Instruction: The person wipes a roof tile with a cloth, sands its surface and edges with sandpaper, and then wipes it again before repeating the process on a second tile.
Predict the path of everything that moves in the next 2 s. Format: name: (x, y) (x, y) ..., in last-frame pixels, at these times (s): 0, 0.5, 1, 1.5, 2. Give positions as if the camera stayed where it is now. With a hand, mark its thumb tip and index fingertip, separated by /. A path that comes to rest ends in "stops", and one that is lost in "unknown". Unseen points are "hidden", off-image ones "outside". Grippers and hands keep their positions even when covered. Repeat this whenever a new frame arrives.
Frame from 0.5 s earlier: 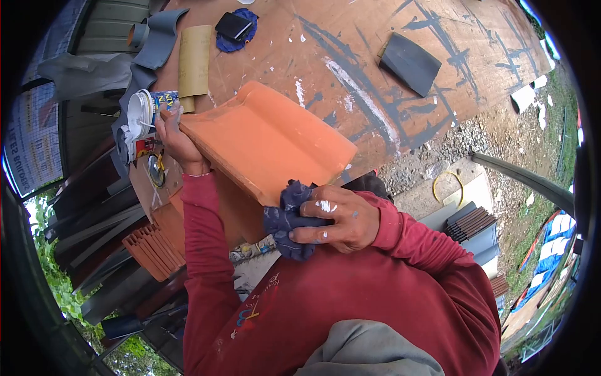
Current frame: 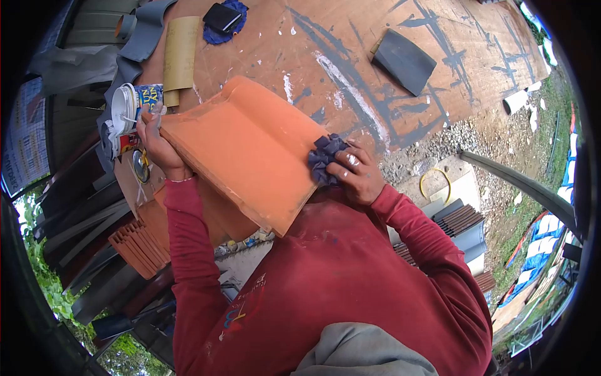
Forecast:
orange roof tile: (252, 152) (244, 156) (229, 161) (239, 156) (245, 108)
crumpled dark blue cloth: (326, 159) (288, 113) (224, 92) (276, 97) (335, 44)
left hand: (152, 115)/(147, 101) (152, 127)/(147, 111) (155, 133)/(148, 117) (175, 136)/(166, 123) (172, 123)/(141, 61)
right hand: (341, 168)/(329, 160) (291, 120)/(285, 111) (220, 103)/(217, 94) (277, 94)/(281, 96) (329, 24)/(305, 32)

